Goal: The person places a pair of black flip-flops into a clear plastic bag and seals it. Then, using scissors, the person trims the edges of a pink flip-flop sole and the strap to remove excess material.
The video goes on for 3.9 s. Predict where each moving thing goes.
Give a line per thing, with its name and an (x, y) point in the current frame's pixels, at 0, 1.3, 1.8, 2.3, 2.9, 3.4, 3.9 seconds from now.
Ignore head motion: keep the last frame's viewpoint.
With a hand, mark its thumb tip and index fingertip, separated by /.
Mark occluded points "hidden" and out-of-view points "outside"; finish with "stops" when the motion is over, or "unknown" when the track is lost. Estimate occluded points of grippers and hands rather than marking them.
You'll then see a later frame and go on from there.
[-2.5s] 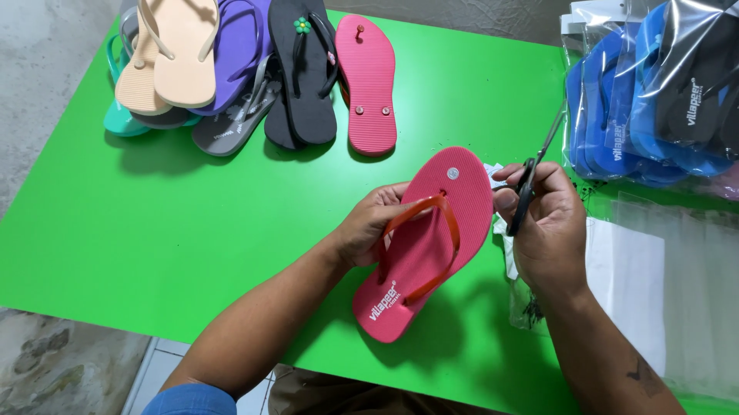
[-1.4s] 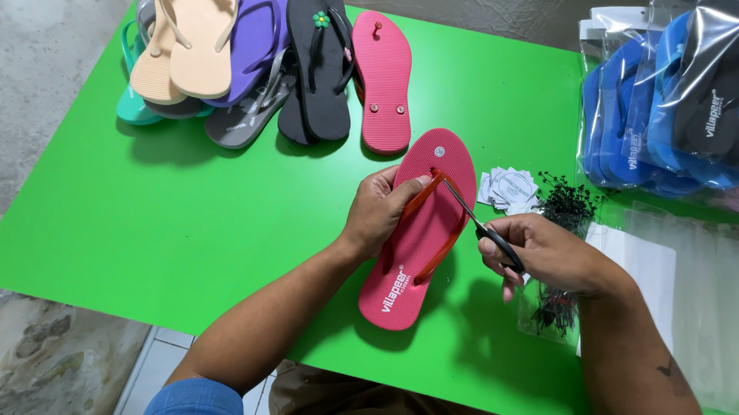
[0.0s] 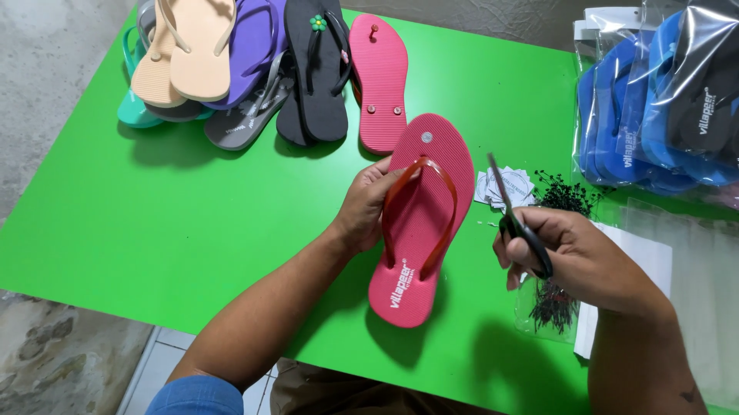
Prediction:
pink flip-flop with red strap: (421, 219) (438, 194) (437, 199) (443, 190) (479, 198) (488, 141) (502, 199)
black-handled scissors: (512, 219) (481, 248) (474, 256) (485, 244) (641, 228) (472, 247) (478, 249)
left hand: (414, 167)/(425, 165) (401, 175)/(409, 136) (419, 202)/(417, 145) (405, 191)/(413, 136) (413, 170)/(418, 170) (409, 158)/(405, 124) (438, 192)/(437, 162)
right hand: (506, 249)/(504, 261) (454, 259)/(479, 255) (453, 270)/(479, 261) (459, 261)/(478, 251) (591, 222)/(604, 216) (459, 262)/(477, 271) (469, 267)/(477, 281)

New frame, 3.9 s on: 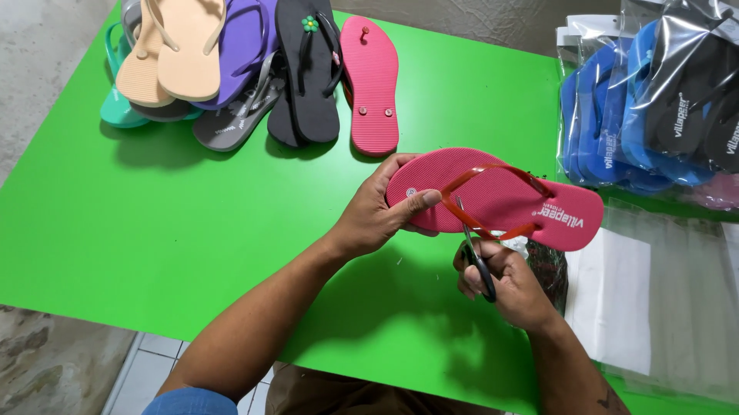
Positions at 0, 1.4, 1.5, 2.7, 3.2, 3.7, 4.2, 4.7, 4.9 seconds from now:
pink flip-flop with red strap: (494, 198) (490, 192) (489, 193) (491, 187) (490, 190) (478, 177) (458, 166) (443, 177) (441, 178)
black-handled scissors: (471, 248) (464, 247) (461, 247) (454, 246) (452, 244) (466, 228) (447, 240) (448, 247) (448, 248)
left hand: (432, 192)/(430, 163) (429, 191)/(423, 164) (429, 191)/(423, 164) (435, 192)/(423, 165) (437, 194)/(425, 172) (418, 180)/(418, 167) (394, 178)/(402, 170) (409, 189)/(399, 166) (408, 188)/(401, 167)
right hand: (463, 266)/(471, 279) (463, 263)/(457, 280) (458, 264)/(455, 282) (457, 261)/(444, 279) (449, 261)/(444, 277) (465, 242)/(450, 265) (447, 256)/(440, 276) (450, 265)/(446, 282) (455, 268)/(450, 286)

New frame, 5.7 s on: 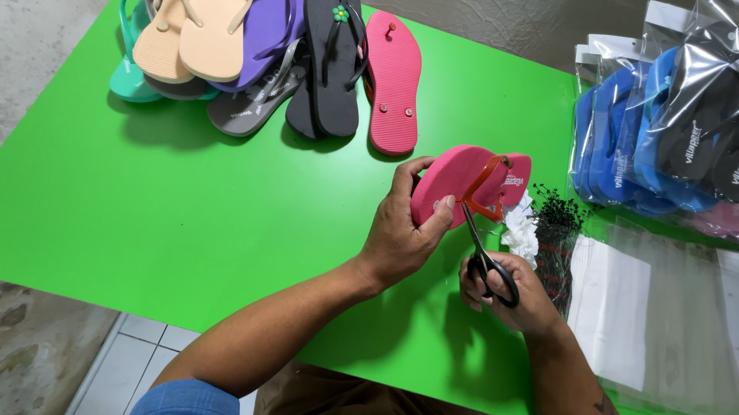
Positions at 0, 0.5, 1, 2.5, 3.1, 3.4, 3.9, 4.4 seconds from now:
pink flip-flop with red strap: (471, 184) (475, 186) (474, 184) (468, 155) (485, 191) (483, 192) (438, 230) (474, 265)
black-handled scissors: (482, 254) (486, 255) (482, 252) (628, 249) (638, 246) (627, 247) (614, 247) (610, 246)
left hand: (449, 201)/(437, 161) (450, 205)/(441, 165) (448, 201)/(439, 162) (413, 152)/(407, 150) (423, 146)/(418, 154) (420, 144)/(415, 150) (409, 145)/(398, 135) (451, 186)/(442, 168)
right hand: (488, 273)/(479, 293) (490, 272)/(488, 294) (488, 270)/(482, 291) (619, 263)/(573, 259) (584, 226)/(610, 223) (564, 227)/(603, 223) (594, 229)/(582, 226) (579, 230)/(573, 228)

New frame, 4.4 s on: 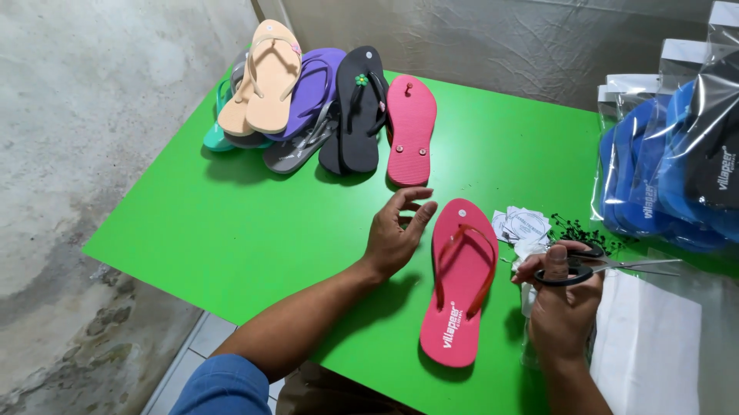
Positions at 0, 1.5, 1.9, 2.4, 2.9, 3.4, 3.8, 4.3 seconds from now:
pink flip-flop with red strap: (460, 280) (460, 284) (434, 261) (417, 168) stops
pink flip-flop with red strap: (410, 130) (537, 238) (530, 241) (492, 264) (466, 284) (448, 311) (455, 309) (493, 242)
black-handled scissors: (595, 264) (624, 277) (613, 278) (580, 270) (548, 267) (553, 252) (550, 197) (592, 177)
left hand: (433, 206)/(430, 192) (475, 267)/(451, 214) (420, 228)/(427, 198) (454, 204)/(444, 177) (461, 216)/(463, 214) (458, 230)/(463, 232) (461, 231)/(474, 211) (492, 236)/(492, 160)
right hand: (559, 247)/(559, 248) (572, 243)/(606, 250) (561, 242)/(595, 248) (519, 258)/(544, 241) (492, 266)/(507, 247) (523, 256)/(518, 269) (512, 220)/(535, 206) (529, 204)/(558, 187)

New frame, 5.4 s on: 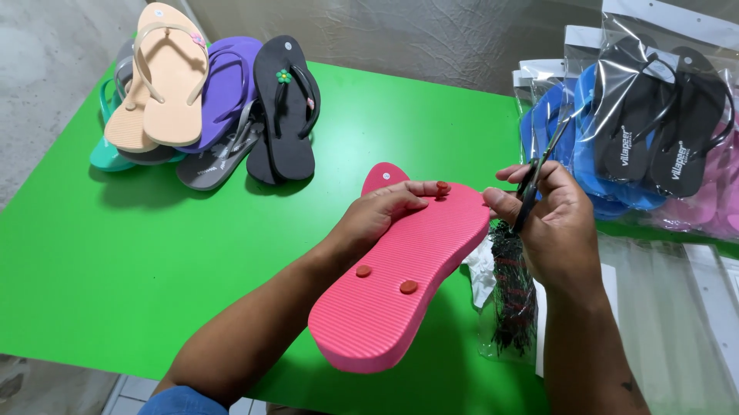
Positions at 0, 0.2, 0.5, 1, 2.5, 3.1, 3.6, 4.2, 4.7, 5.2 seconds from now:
pink flip-flop with red strap: (404, 271) (407, 270) (415, 275) (440, 279) (393, 239) (391, 234) (396, 213) (397, 223) (432, 235) (422, 223)
black-handled scissors: (537, 175) (530, 173) (532, 173) (529, 182) (433, 235) (443, 244) (488, 216) (495, 215) (510, 193) (546, 204)
left hand: (422, 202)/(444, 190) (418, 201)/(435, 182) (428, 187)/(436, 190) (451, 242)/(451, 198) (408, 168)/(403, 132) (416, 179)/(410, 121) (434, 213)/(410, 99) (441, 197)/(392, 113) (404, 160)/(413, 155) (421, 176)/(430, 146)
right hand: (489, 197)/(512, 181) (487, 191)/(508, 182) (487, 198)/(508, 187) (472, 203)/(491, 187) (419, 248)/(429, 274) (430, 263)/(447, 280) (471, 250)/(523, 247) (490, 244)/(516, 258) (469, 224)/(487, 204) (468, 201)/(475, 207)

